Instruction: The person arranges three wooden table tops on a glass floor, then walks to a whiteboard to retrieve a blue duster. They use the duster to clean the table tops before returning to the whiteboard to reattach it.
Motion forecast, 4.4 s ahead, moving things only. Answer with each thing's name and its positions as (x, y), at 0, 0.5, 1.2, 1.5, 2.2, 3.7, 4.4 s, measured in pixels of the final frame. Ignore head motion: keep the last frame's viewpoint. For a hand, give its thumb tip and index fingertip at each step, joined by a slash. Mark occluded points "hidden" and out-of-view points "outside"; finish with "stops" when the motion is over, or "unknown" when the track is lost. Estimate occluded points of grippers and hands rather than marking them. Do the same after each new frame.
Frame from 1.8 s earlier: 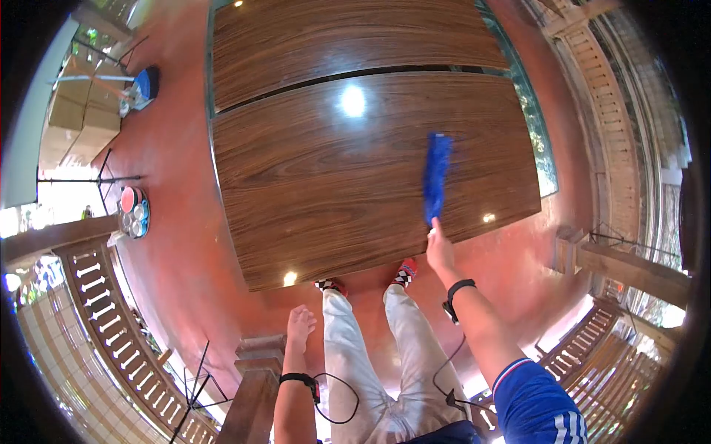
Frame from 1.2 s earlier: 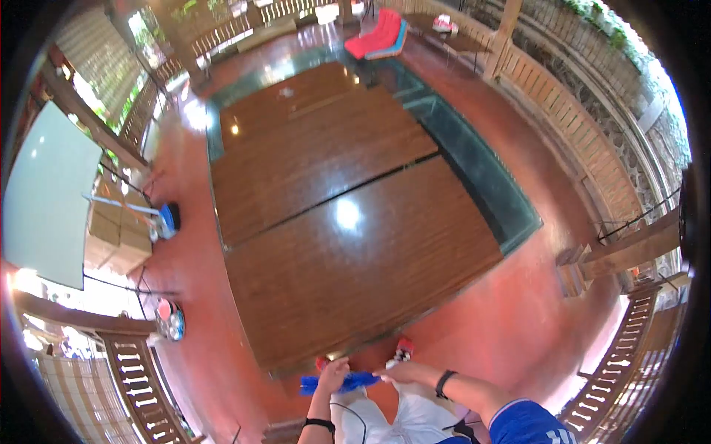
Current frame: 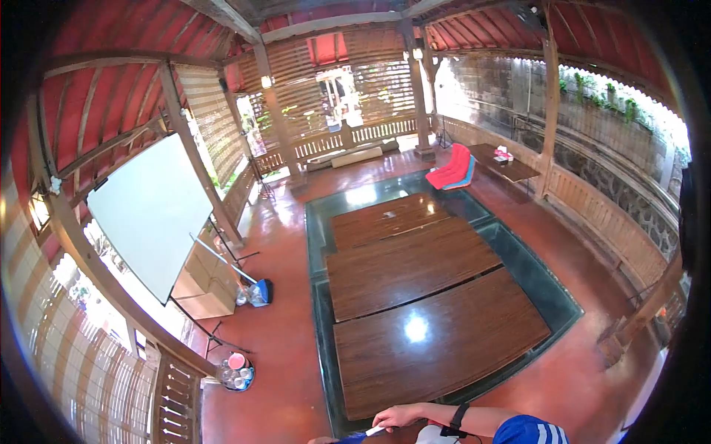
blue duster with white handle: (349, 440) (312, 400) (270, 354) (250, 336) (249, 283) (220, 223) (207, 234)
left hand: outside/(338, 443) (318, 396)/(318, 390) (269, 346)/(270, 344) (251, 329)/(256, 332) (250, 266)/(254, 269) (222, 202)/(223, 203) (208, 210)/(206, 211)
right hand: (377, 426)/(371, 428) (323, 373)/(319, 379) (271, 329)/(270, 334) (255, 319)/(258, 321) (258, 257)/(261, 259) (229, 193)/(229, 193) (209, 206)/(208, 205)

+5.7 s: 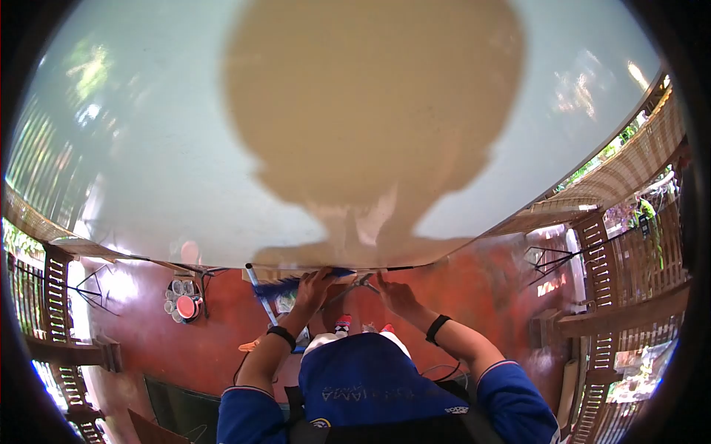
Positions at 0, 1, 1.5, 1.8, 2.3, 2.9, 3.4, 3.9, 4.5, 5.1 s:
left hand: (326, 283)/(333, 278) (314, 291)/(317, 279) (312, 294)/(315, 284) (320, 298)/(322, 287) (361, 330)/(365, 325) (397, 358)/(395, 357) (462, 397)/(455, 394) (511, 404)/(506, 403) (531, 399)/(527, 397) (548, 404)/(545, 404)
right hand: (383, 293)/(380, 269) (386, 294)/(382, 268) (385, 299)/(383, 270) (387, 299)/(382, 274) (430, 346)/(430, 339) outside outside outside outside outside

